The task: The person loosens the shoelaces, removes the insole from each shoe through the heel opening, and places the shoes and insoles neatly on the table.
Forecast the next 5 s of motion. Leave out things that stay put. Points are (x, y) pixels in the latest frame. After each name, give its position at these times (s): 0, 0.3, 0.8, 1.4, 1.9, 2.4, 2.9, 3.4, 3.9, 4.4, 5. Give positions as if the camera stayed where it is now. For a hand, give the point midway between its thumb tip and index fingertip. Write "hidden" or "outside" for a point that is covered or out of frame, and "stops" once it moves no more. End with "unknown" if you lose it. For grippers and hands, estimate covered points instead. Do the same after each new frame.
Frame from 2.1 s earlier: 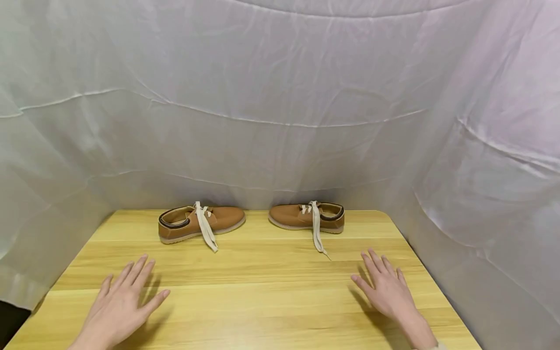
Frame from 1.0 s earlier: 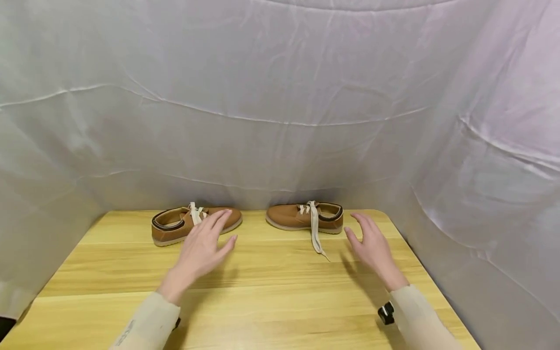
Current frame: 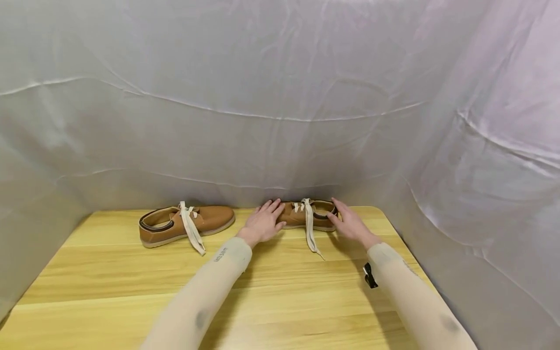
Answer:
brown leather shoe: (300, 217) (300, 217) (299, 220) (294, 229) (282, 240) (270, 252) (259, 265) (248, 278) (238, 294) (235, 301) (238, 299)
white flat shoelace: (309, 217) (309, 217) (307, 220) (301, 228) (290, 238) (278, 251) (266, 263) (256, 276) (244, 290) (239, 298) (239, 297)
left hand: (287, 213) (287, 215) (284, 219) (277, 228) (266, 240) (252, 255) (239, 268) (227, 284) (215, 301) (210, 305) (230, 289)
right hand: (333, 205) (333, 206) (332, 209) (327, 219) (318, 229) (305, 240) (296, 252) (289, 264) (282, 277) (280, 281) (263, 266)

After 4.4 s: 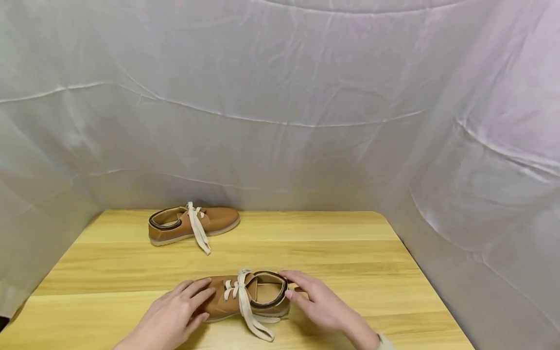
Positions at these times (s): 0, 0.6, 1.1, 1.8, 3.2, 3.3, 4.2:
white flat shoelace: (243, 295) (244, 293) (243, 290) (243, 289) (244, 286) (244, 285) (245, 279)
left hand: (216, 301) (235, 286) (236, 288) stops
right hand: (284, 279) (267, 264) (247, 269) (246, 274) (248, 263) (249, 262) (255, 251)

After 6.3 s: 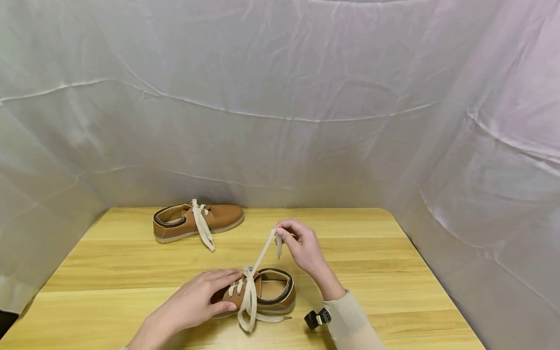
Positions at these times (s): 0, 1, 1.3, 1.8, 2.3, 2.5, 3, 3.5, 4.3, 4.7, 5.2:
white flat shoelace: (255, 270) (257, 269) (257, 267) (259, 266) (260, 265) (261, 264) (262, 263) (263, 263) (265, 262) stops
right hand: (278, 230) (286, 224) (289, 224) (292, 221) (295, 219) (297, 218) (300, 217) (303, 215) (310, 213) (313, 212) (319, 210)

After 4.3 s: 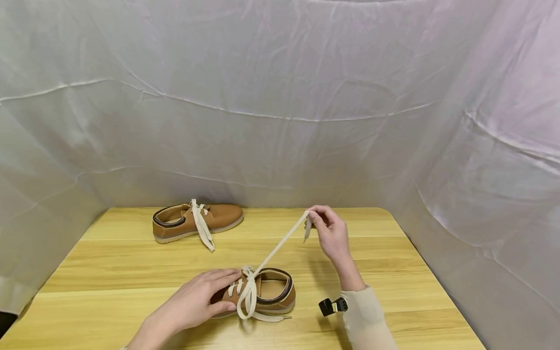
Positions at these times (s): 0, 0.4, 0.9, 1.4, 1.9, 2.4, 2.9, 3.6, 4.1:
white flat shoelace: (265, 262) (267, 260) (269, 259) (270, 259) (272, 258) (274, 258) (276, 257) (278, 257) (281, 256)
right hand: (310, 212) (313, 211) (319, 209) (324, 208) (329, 207) (333, 206) (339, 205) (348, 203) (354, 203)

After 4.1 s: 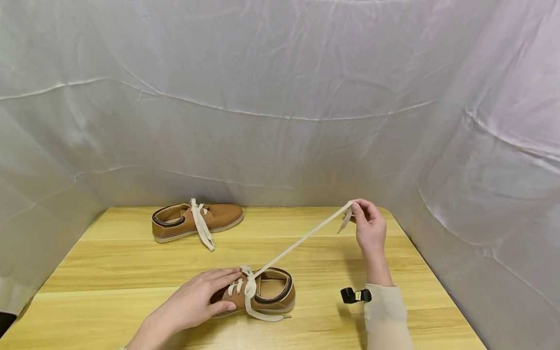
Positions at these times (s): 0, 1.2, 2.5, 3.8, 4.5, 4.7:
white flat shoelace: (281, 256) (286, 256) (290, 258) stops
right hand: (354, 202) (372, 203) (385, 204) (392, 207) (396, 209) (388, 208)

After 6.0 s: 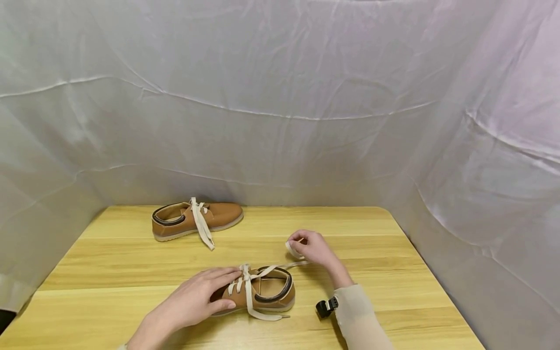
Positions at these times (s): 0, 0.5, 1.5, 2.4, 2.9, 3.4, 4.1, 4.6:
white flat shoelace: (263, 272) (261, 274) (249, 282) (251, 280) (254, 277) (253, 278) (250, 284) (250, 285)
right hand: (291, 243) (287, 235) (250, 276) (252, 269) (260, 263) (255, 263) (247, 268) (247, 277)

